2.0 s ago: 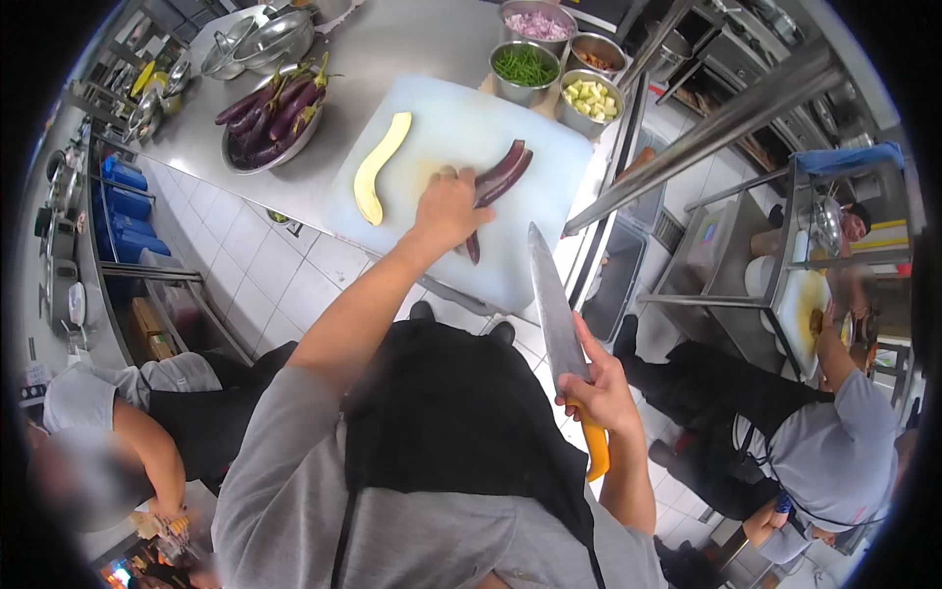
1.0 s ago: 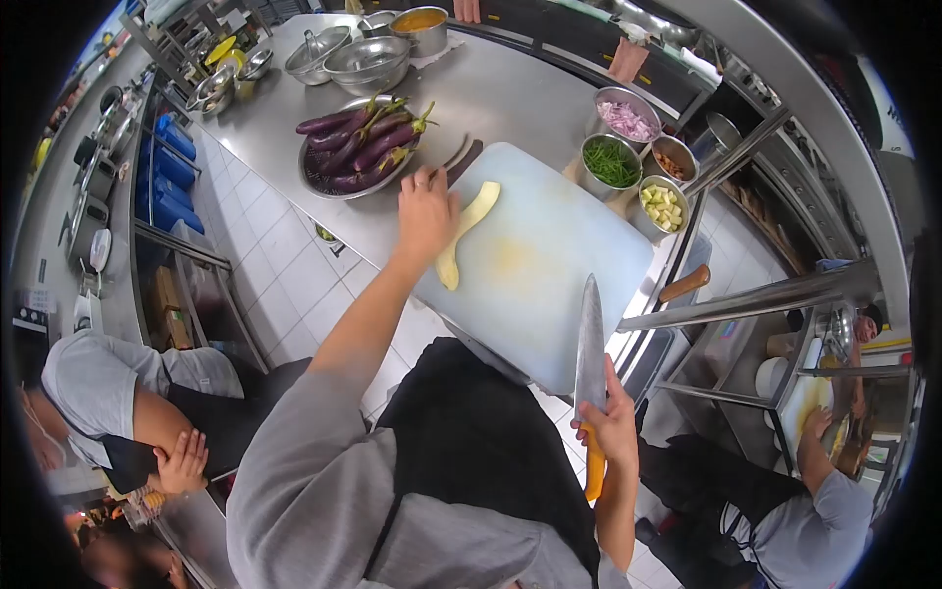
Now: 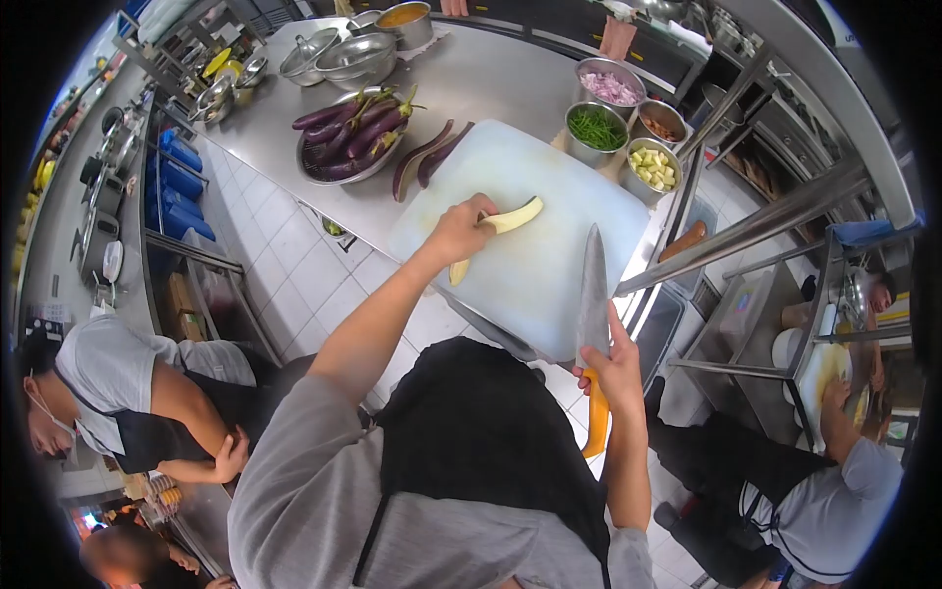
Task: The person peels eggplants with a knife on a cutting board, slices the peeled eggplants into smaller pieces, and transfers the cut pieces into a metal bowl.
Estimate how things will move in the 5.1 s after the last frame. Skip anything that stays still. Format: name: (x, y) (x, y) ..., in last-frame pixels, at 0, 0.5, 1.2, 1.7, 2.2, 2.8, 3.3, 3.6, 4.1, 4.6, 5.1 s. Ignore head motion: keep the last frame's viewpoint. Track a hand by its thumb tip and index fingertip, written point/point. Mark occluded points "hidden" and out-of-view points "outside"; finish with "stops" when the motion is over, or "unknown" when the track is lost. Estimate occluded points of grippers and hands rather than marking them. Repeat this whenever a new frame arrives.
chef's knife with orange handle: (595, 327) (591, 327) (587, 312) (579, 308) (583, 310) (566, 308) (569, 300) (569, 295) (570, 296) (565, 303) (559, 312)
long eggplant half: (487, 225) (486, 224) (510, 234) (513, 234) (528, 224) (515, 237) (517, 236) stops
left hand: (488, 229)/(488, 216) (489, 213)/(495, 217) (504, 259)/(514, 239) (512, 240)/(524, 211) (534, 231)/(541, 212) (527, 227)/(533, 216) (528, 224)/(537, 214) stops
right hand: (587, 354)/(608, 305) (581, 353)/(605, 305) (583, 333)/(606, 287) (572, 323)/(593, 281) (576, 328)/(598, 282) (562, 320)/(580, 278) (565, 312)/(585, 272) (565, 307)/(586, 269) (564, 307)/(586, 270) (562, 312)/(581, 275) (554, 325)/(570, 284)

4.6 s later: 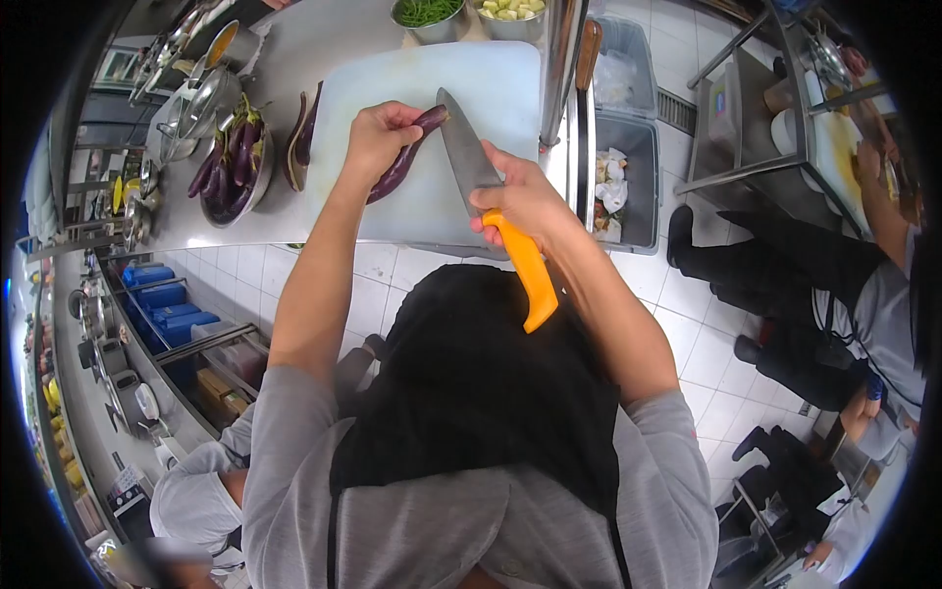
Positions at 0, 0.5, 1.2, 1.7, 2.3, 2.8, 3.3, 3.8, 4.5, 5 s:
chef's knife with orange handle: (478, 186) (475, 199) (478, 208) (477, 226) (473, 227) (476, 236) (481, 237) (475, 240) (483, 247) (478, 254)
left hand: (417, 131)/(422, 119) (416, 131)/(420, 119) (405, 156)/(407, 142) (408, 152)/(411, 140) (381, 181)/(391, 150) (392, 171)/(400, 144) (381, 179)/(386, 160) (387, 174)/(391, 157) (376, 188)/(377, 169) (389, 186)/(387, 168)
right hand: (472, 198)/(485, 148) (471, 216)/(477, 163) (478, 226)/(476, 169) (475, 245)/(473, 185) (473, 245)/(468, 185) (477, 257)/(469, 196) (481, 255)/(473, 193) (480, 261)/(472, 202) (483, 265)/(469, 202) (479, 273)/(469, 212)

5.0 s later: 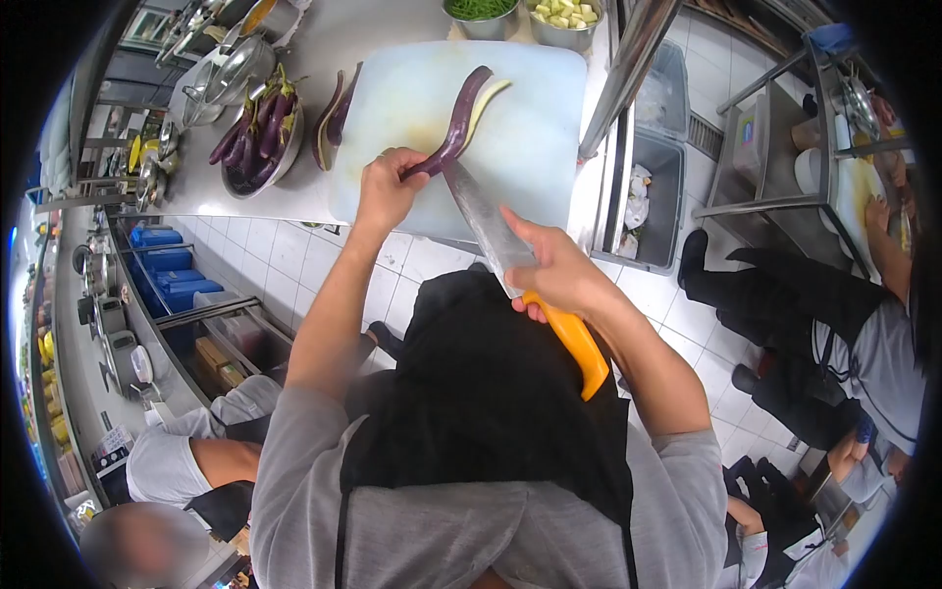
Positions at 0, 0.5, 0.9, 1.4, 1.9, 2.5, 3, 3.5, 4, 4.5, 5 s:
chef's knife with orange handle: (509, 258) (508, 256) (504, 266) (500, 267) (480, 262) (577, 229) (519, 109) (507, 104) (514, 115) stops
pair of purple eggplant strips: (333, 113) (333, 113) (333, 113) (333, 113) (333, 113) (333, 113) (333, 113) (333, 113) (333, 113) (340, 95) (327, 98)
long eggplant half: (455, 133) (453, 129) (442, 121) (437, 120) (467, 129) (467, 121) (397, 129) (403, 129) (412, 144) (404, 152) (404, 152)
pale eggplant strip: hidden hidden hidden hidden (488, 154) (491, 157) (407, 130) (425, 128) (418, 158) (403, 167) (403, 167)
left hand: (422, 177)/(422, 158) (414, 180)/(420, 159) (417, 175)/(421, 159) (413, 173)/(418, 161) (413, 166)/(421, 154) (455, 172)/(450, 146) (380, 150)/(372, 134) (420, 159)/(411, 129) (406, 162)/(415, 138) (340, 108)/(336, 101) (323, 111)/(316, 103)
right hand: (510, 276)/(504, 214) (511, 278)/(504, 216) (508, 284)/(498, 221) (499, 285)/(488, 224) (484, 279)/(464, 220) (579, 276)/(582, 200) (551, 169)/(540, 107) (516, 154)/(539, 136) (526, 169)/(543, 140) stops

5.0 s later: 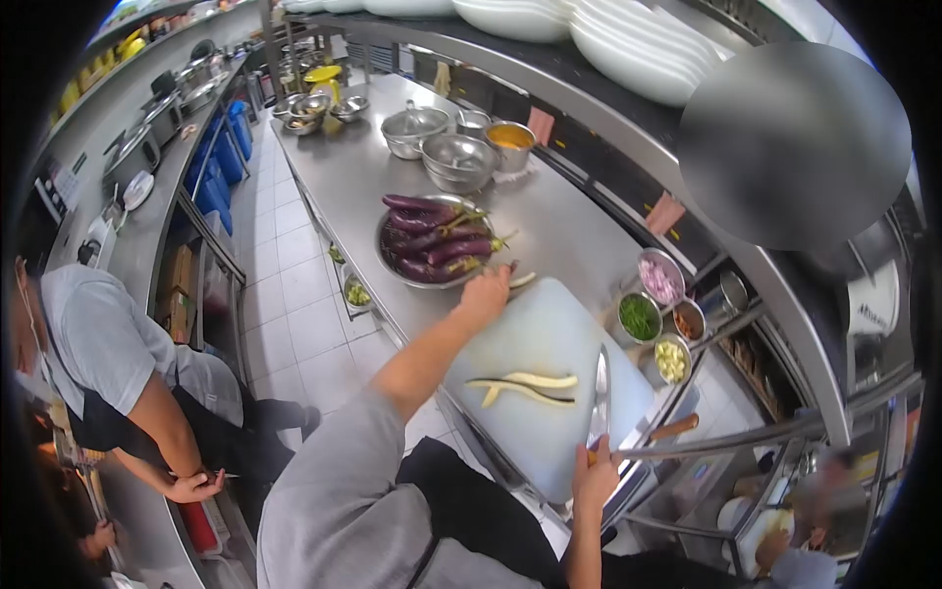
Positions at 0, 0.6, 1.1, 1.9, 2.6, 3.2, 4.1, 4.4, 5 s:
chef's knife with orange handle: (599, 412) (598, 419) (602, 421) (609, 415) (601, 457) (607, 462) (598, 440) (590, 442) (577, 449)
pair of purple eggplant strips: (509, 283) (526, 329) stops
long eggplant half: (523, 378) (523, 378) (542, 391) (550, 389) (537, 382) (534, 370) (548, 381) (544, 381) (550, 387)
pale eggplant strip: (518, 389) (518, 389) (543, 400) (551, 399) (535, 388) (532, 382) (546, 389) stops
left hand: (498, 287)/(498, 275) (540, 338)/(558, 328) (537, 404)/(547, 385) (542, 405)/(556, 383) (498, 393)/(498, 376) (498, 361)/(501, 353) (540, 396)/(553, 377) (542, 398)/(557, 381) (550, 402)/(563, 385)
right hand: (581, 450)/(606, 437) (580, 451)/(596, 441) (590, 451)/(598, 447) (594, 453)/(601, 443) (587, 487)/(595, 490) (594, 488)/(598, 494) (594, 486)/(602, 467) (591, 487)/(597, 470) (571, 491)/(579, 485)

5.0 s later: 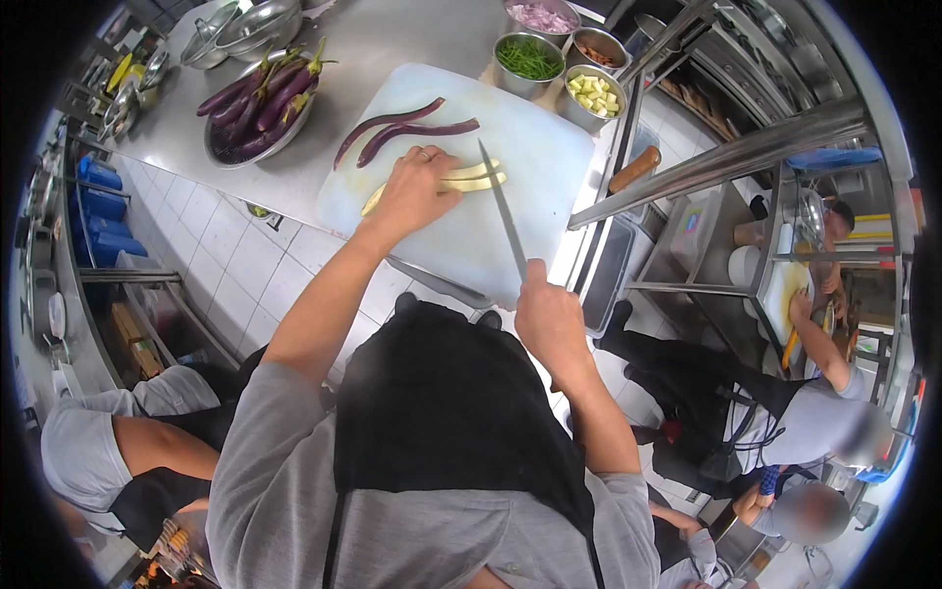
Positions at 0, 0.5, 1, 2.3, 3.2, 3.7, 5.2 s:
chef's knife with orange handle: (511, 233) (507, 236) (499, 241) (469, 236) (480, 229) (448, 239) (459, 238)
long eggplant half: (445, 174) (452, 174) (457, 176) (428, 178) (416, 176) (405, 186) (384, 197)
pale eggplant strip: (449, 186) (456, 186) (462, 186) (433, 190) (425, 191) (415, 200) (407, 209)
left hand: (452, 191)/(458, 163) (453, 192)/(458, 173) (456, 192)/(464, 172) (429, 196)/(432, 174) (424, 202)/(423, 164) (412, 212)/(405, 183) (394, 221)/(381, 191)
right hand: (528, 289)/(535, 278) (524, 302)/(528, 284) (516, 311)/(523, 282) (493, 302)/(496, 280) (501, 293)/(505, 279) (482, 297)/(485, 282) (486, 290)/(494, 282)

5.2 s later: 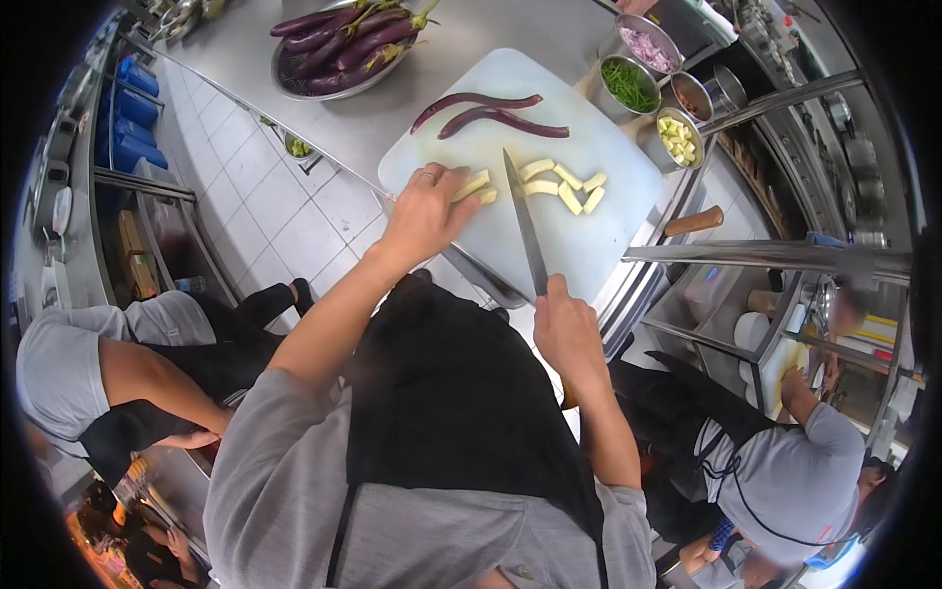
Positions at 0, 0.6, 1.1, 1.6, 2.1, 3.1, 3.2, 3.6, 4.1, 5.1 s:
chef's knife with orange handle: (530, 243) (542, 260) (565, 269) (581, 277) (568, 274) (574, 268) (578, 269) (584, 270) (569, 264) (565, 260)
long eggplant half: (471, 181) (477, 181) (477, 181) (477, 181) (477, 181) (492, 164) (493, 163) (462, 171) (476, 170) (476, 171)
pale eggplant strip: (483, 197) (492, 213) (511, 218) (508, 209) (483, 196) (494, 186) (492, 179) (447, 196) (460, 190) (469, 189)
left hand: (469, 207)/(463, 172) (479, 217)/(482, 201) (503, 200)/(518, 219) (509, 191)/(499, 223) (470, 214)/(468, 205) (482, 194)/(505, 171) (484, 187)/(501, 164) (458, 150)/(479, 147) (454, 154)/(450, 144) (459, 181)/(469, 149)
right hand: (544, 301)/(553, 296) (552, 317)/(563, 315) (569, 328)/(579, 327) (581, 331)/(589, 330) (569, 327)/(579, 325) (574, 323)/(585, 324) (577, 324)/(587, 325) (581, 317)/(591, 326) (571, 320)/(579, 320) (567, 317)/(575, 315)

